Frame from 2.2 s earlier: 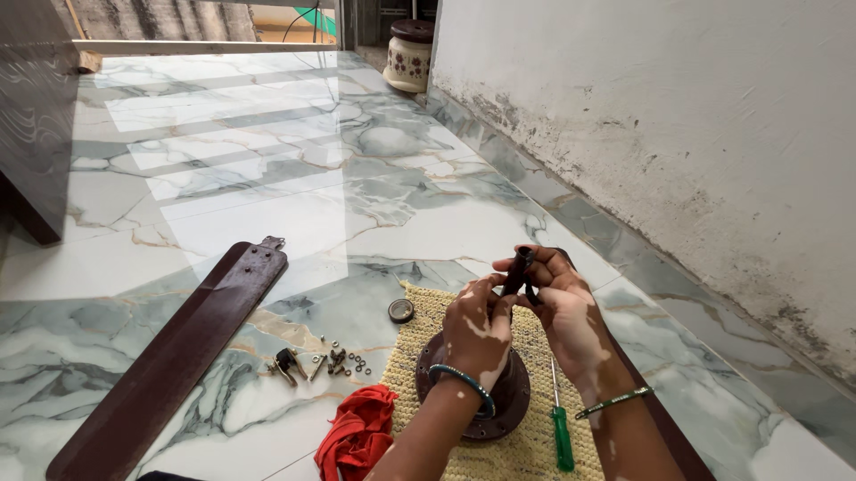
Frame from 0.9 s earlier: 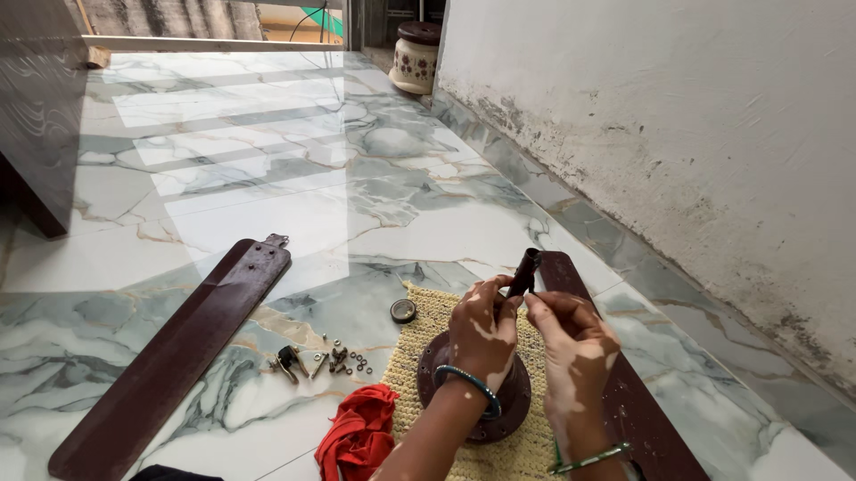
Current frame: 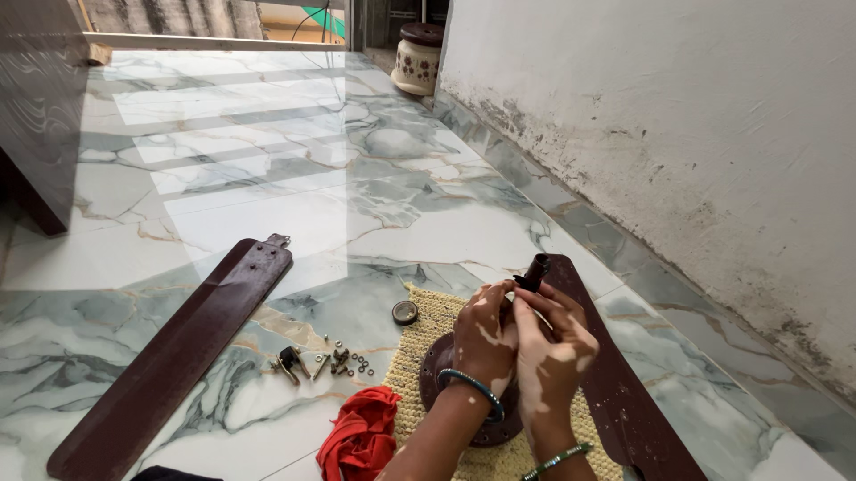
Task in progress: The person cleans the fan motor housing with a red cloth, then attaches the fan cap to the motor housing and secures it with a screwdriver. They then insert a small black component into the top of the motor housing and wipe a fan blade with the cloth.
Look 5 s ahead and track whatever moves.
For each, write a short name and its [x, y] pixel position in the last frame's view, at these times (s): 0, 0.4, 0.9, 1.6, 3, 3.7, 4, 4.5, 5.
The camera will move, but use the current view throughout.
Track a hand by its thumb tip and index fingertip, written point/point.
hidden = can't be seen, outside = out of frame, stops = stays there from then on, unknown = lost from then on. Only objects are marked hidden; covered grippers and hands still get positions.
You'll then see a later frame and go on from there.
thin dark electrical wire: [522, 281] [522, 280] [524, 278] [532, 276] [559, 282] [557, 278] [556, 279] [558, 271] [549, 277]
left hand: [516, 306]/[514, 288] [511, 306]/[510, 288] [513, 309]/[513, 295] [512, 307]/[510, 290] [516, 285]/[508, 273] [510, 290]/[516, 278] [507, 284]/[515, 273] [519, 304]/[518, 291] [503, 303]/[511, 280]
right hand: [522, 300]/[521, 293] [524, 288]/[544, 277] [508, 289]/[511, 262] [522, 295]/[521, 275] [538, 308]/[531, 278] [527, 286]/[527, 270] [518, 294]/[524, 282] [529, 298]/[532, 282] [522, 292]/[526, 280]

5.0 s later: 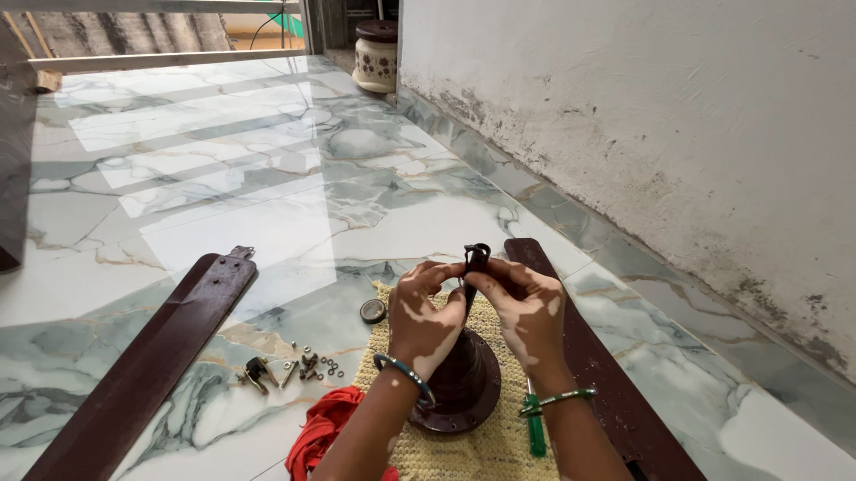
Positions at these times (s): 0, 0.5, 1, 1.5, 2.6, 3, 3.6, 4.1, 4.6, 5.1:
red cloth: [325, 430] [325, 430] [325, 430] [325, 430] [325, 430] [325, 430] [292, 476] [266, 440] outside outside
left hand: [457, 289]/[464, 266] [471, 279]/[464, 272] [471, 274]/[466, 267] [467, 283]/[461, 273] [285, 376]/[286, 365] [254, 374]/[252, 367] [259, 388]/[264, 370] [270, 354]/[299, 361] [168, 337]/[228, 338] [80, 370]/[86, 362]
right hand: [472, 277]/[478, 264] [481, 280]/[479, 265] [485, 280]/[486, 266] [480, 284]/[481, 271] [463, 268]/[508, 240] [497, 274]/[530, 257] [309, 459]/[334, 407] [294, 391]/[301, 370] [222, 422]/[213, 424] [212, 457]/[206, 448]

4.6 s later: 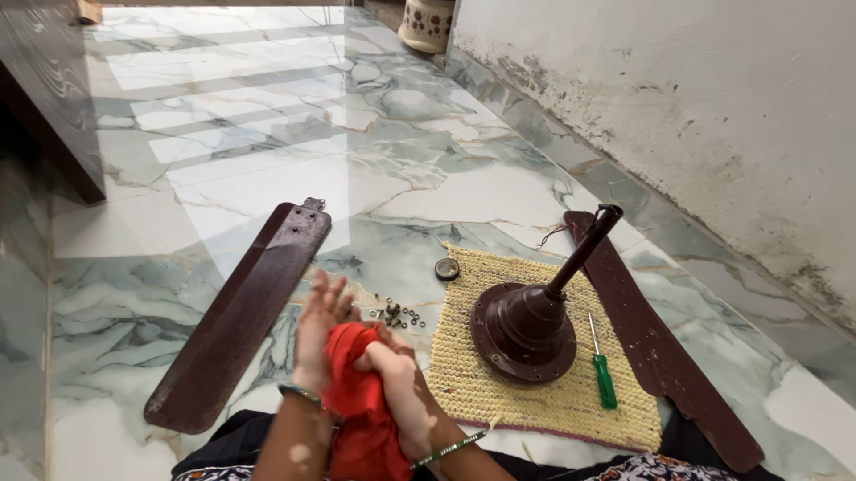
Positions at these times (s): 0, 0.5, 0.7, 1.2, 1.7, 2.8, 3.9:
red cloth: [358, 401] [358, 421] [351, 410] [311, 386] [298, 396] [288, 385] [296, 433]
brown fan blade: [245, 311] [245, 311] [245, 311] [245, 311] [246, 304] [241, 291] [374, 298]
left hand: [316, 272]/[345, 280] [226, 296]/[226, 290] [249, 302]/[245, 298] [270, 341]/[208, 320] [265, 358]/[193, 313] [208, 302]/[200, 308] [341, 263]/[294, 253]
right hand: [369, 350]/[357, 351] [361, 378]/[349, 372] [342, 369]/[339, 346] [306, 358]/[312, 331] [290, 373]/[307, 335] [294, 373]/[304, 335] [607, 240]/[561, 242]

